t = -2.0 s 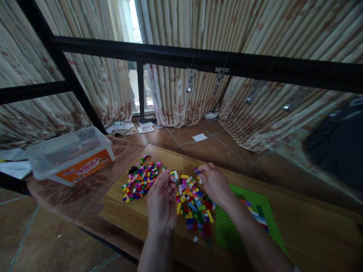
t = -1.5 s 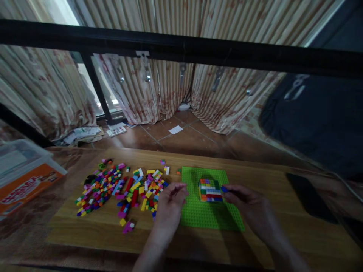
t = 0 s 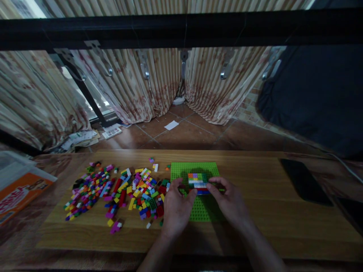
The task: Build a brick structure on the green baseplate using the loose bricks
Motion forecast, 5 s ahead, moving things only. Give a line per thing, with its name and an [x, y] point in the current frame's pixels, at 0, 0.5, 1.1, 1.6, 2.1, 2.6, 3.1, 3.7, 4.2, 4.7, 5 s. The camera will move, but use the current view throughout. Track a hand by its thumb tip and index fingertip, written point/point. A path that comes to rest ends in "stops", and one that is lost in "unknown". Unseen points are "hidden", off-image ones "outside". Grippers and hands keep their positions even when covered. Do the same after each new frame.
long white brick: [126, 172] [126, 172] [126, 172] [126, 172] [126, 172] [146, 177] [176, 185] [187, 187] [210, 176] [204, 179] [194, 183]
left hand: [194, 189]/[182, 180] [194, 189]/[183, 180] [195, 193]/[186, 182] [162, 177]/[163, 173] [120, 180]/[122, 167] [123, 180]/[127, 169] [174, 192]/[172, 176] [183, 194]/[180, 180] [138, 182]/[140, 177] [137, 180]/[138, 178] [173, 185]/[176, 182]
right hand: [207, 185]/[208, 183] [202, 189]/[205, 181] [202, 189]/[207, 181] [211, 183]/[213, 180] [212, 180]/[212, 180] [209, 180]/[210, 178] [184, 199]/[183, 185] [192, 188]/[187, 183] [208, 178]/[208, 173] [204, 182]/[202, 178] [198, 187]/[194, 179]

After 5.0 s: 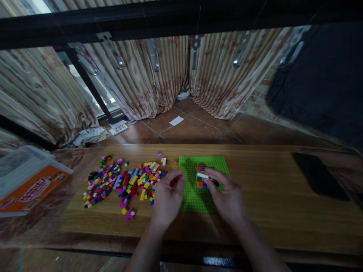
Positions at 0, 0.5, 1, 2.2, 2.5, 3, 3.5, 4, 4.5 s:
long white brick: [202, 175] [193, 181] [154, 170] hidden hidden hidden hidden hidden hidden
white brick: [164, 161] [164, 161] [164, 161] [162, 162] [162, 163] [195, 178] [203, 180] stops
left hand: [183, 177]/[185, 174] [195, 179]/[196, 180] [156, 179]/[161, 178] [163, 166]/[168, 156] [161, 165]/[163, 158] [196, 181]/[195, 168] [204, 186]/[206, 173] [203, 182]/[203, 176] [205, 183]/[206, 185]
right hand: [207, 179]/[203, 171] [197, 190]/[194, 186] [198, 189]/[195, 187] [221, 179]/[220, 177] [228, 176]/[227, 174] [211, 180]/[208, 175] [207, 183]/[204, 180] [205, 184]/[200, 180] [203, 187]/[200, 185]

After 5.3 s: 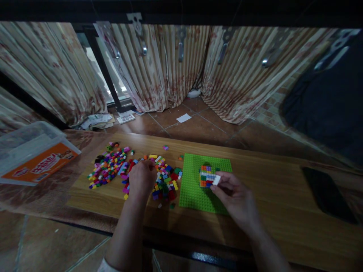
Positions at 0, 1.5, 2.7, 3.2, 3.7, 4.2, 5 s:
white brick: [217, 180] [205, 179] stops
left hand: [152, 167]/[155, 168] [201, 178]/[205, 184] [207, 179]/[206, 181] [207, 178]/[205, 180] [206, 178]/[205, 181] [186, 162]/[186, 168] [117, 154]/[121, 155]
right hand: [212, 186]/[214, 175] [204, 185]/[204, 175] [208, 183]/[208, 173] [209, 182]/[208, 173] [208, 181]/[207, 171] [227, 174]/[225, 168] [185, 193]/[181, 190]

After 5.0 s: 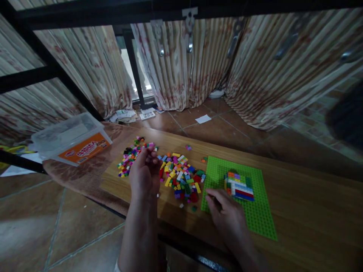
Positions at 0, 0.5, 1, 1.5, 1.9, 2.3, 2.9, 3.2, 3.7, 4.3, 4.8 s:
yellow brick: [198, 187] [196, 185] [217, 183] [229, 185] [242, 182] [228, 184] [226, 185] stops
left hand: [148, 148]/[152, 149] [158, 149]/[160, 150] [219, 178]/[217, 179] [238, 183]/[234, 177] [220, 181]/[223, 178] [222, 192]/[229, 183] [225, 196]/[233, 186] [224, 198]/[231, 186] [225, 198]/[231, 187] [231, 213]/[227, 185] [227, 203]/[223, 183]
right hand: [210, 197]/[204, 193] [200, 190]/[195, 183] [217, 187]/[215, 178] [231, 193]/[229, 180] [243, 188]/[243, 178] [230, 188]/[228, 179] [230, 190]/[227, 180] [230, 190]/[227, 179] [245, 182]/[242, 172] [233, 181]/[236, 171] [261, 182]/[257, 172]

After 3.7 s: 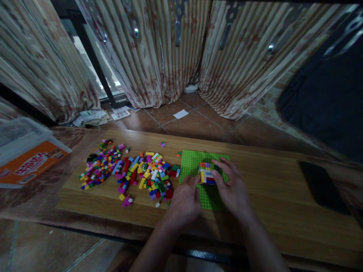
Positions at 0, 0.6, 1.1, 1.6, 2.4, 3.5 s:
left hand: [198, 189]/[203, 177] [205, 201]/[201, 176] [200, 193]/[197, 175] [182, 169]/[182, 165] [213, 199]/[212, 172] outside/[176, 251]
right hand: [213, 171]/[211, 162] [204, 172]/[208, 161] [226, 168]/[224, 159] [254, 163]/[246, 162] [249, 170]/[239, 167] [257, 243]/[247, 225]

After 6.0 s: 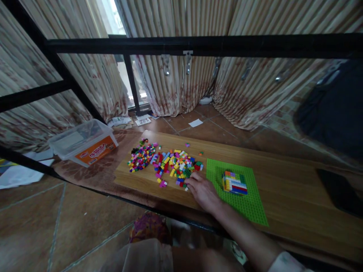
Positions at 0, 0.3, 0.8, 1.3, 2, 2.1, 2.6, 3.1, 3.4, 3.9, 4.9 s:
small magenta brick: hidden hidden [231, 168] [226, 171] stops
right hand: [187, 184]/[184, 188] [193, 179]/[188, 181] [237, 168]/[231, 167] [229, 170]/[223, 171] [228, 171]/[223, 171] [228, 172]/[224, 169] [228, 172]/[221, 170] [193, 186]/[186, 182] [194, 186]/[187, 184] [187, 181]/[192, 179] [245, 164]/[242, 160]

